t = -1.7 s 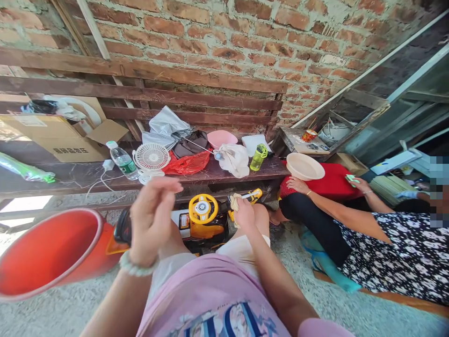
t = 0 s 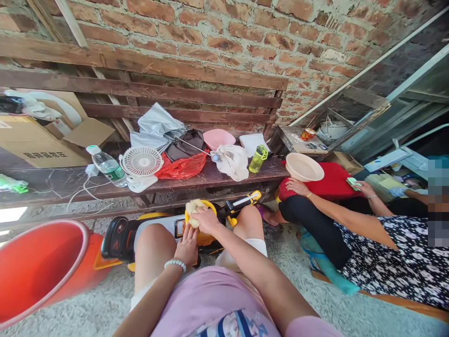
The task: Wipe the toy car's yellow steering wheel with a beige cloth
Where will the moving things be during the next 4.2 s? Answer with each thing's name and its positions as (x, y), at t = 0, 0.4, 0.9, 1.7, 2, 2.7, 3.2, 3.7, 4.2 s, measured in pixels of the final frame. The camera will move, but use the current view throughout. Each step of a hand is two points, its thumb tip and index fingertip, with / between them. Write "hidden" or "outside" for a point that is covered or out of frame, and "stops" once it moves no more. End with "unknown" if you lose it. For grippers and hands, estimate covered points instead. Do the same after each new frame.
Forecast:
beige cloth: (194, 211) (189, 213) (207, 218) (194, 214) (203, 221) (197, 229) (195, 200) (214, 209) (211, 233)
left hand: (193, 247)/(196, 230) (191, 247)/(196, 229) (191, 249)/(199, 227) (193, 251)/(198, 230) (192, 251)/(198, 229) (186, 234)/(187, 225) (188, 240)/(191, 220) stops
right hand: (195, 224)/(191, 220) (192, 218)/(188, 217) (208, 224)/(204, 220) (200, 226)/(192, 224) (210, 232)/(200, 227) (201, 240)/(196, 239) (201, 210)/(194, 208) (216, 212)/(213, 207) (213, 237)/(208, 225)

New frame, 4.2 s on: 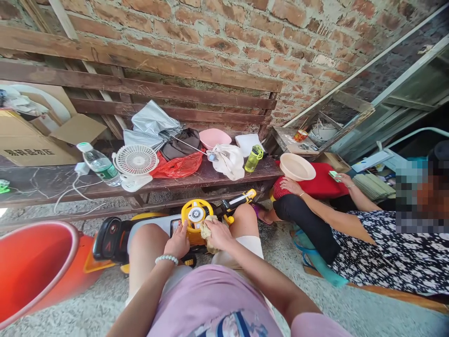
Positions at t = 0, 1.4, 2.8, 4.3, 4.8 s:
beige cloth: (208, 232) (201, 223) hidden (193, 248) (196, 226)
left hand: (184, 238)/(186, 221) (186, 243)/(187, 222) (186, 245)/(187, 224) (188, 244)/(187, 222) (185, 248)/(187, 224)
right hand: (209, 236)/(204, 224) (206, 235)/(198, 233) unknown

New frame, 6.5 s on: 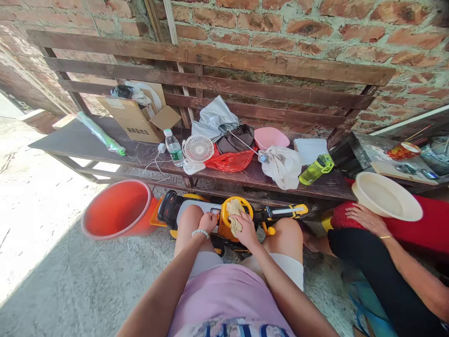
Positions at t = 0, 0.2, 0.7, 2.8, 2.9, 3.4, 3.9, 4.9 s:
beige cloth: (235, 214) (231, 208) (220, 220) (234, 246) (221, 243) (224, 214) (232, 224) (244, 229)
right hand: (239, 230)/(231, 217) (234, 221)/(226, 209) (224, 229)/(221, 231) (235, 243)/(233, 236) (226, 242)/(221, 229) (219, 227)/(217, 227) (238, 235)/(234, 235) (243, 218)/(246, 219)

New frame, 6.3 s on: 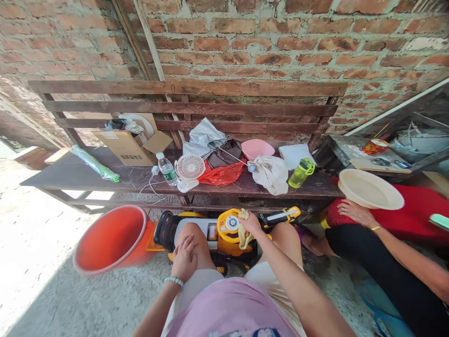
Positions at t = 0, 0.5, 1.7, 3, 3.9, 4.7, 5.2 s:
beige cloth: (243, 230) (232, 249) (247, 225) (240, 245) (233, 248) (241, 248) (247, 229)
left hand: (193, 253)/(199, 243) (193, 254)/(200, 243) (200, 249)/(206, 237) (219, 243)/(225, 230) (219, 245)/(224, 231) (226, 251)/(233, 238) (226, 258)/(235, 238)
right hand: (240, 220)/(242, 215) (233, 234)/(235, 237) (244, 221)/(244, 215) (240, 233)/(243, 230) (234, 232)/(236, 234) (239, 233)/(240, 231) (242, 220)/(243, 215)

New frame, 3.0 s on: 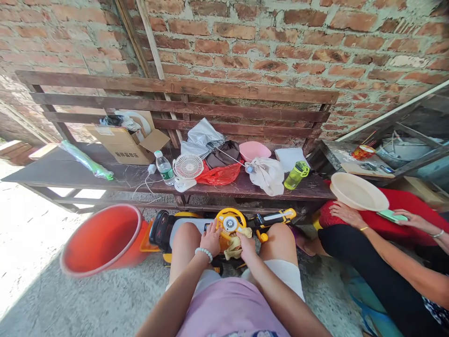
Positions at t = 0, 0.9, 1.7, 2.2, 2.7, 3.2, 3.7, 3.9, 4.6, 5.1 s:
beige cloth: (236, 244) (230, 247) (237, 248) (243, 229) (236, 218) (244, 253) (217, 207) (221, 215) (237, 239) (257, 213)
left hand: (215, 242)/(222, 230) (216, 244)/(221, 230) (222, 251)/(229, 237) (223, 257)/(231, 238) (223, 261)/(231, 238) (220, 260)/(231, 237) (220, 260)/(230, 237) (220, 260)/(230, 237) (219, 256)/(228, 236) (218, 256)/(229, 236)
right hand: (236, 232)/(239, 230) (230, 231)/(232, 234) (235, 233)/(236, 231) (239, 220)/(240, 215) (235, 218)/(233, 208) (242, 241)/(242, 232) (221, 221)/(213, 213) (218, 220)/(215, 213) (235, 232)/(237, 227) (254, 215)/(255, 205)

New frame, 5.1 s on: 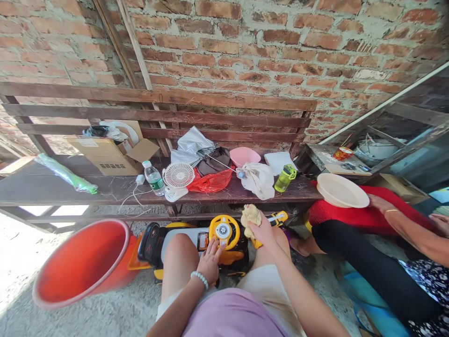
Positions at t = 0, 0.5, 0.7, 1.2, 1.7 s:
beige cloth: (250, 218) (247, 219) (250, 216) (247, 222) (260, 206)
right hand: (248, 220)/(248, 210) (248, 221)/(247, 215) (247, 213)/(248, 213) (252, 226)/(250, 217) (264, 208)/(262, 200)

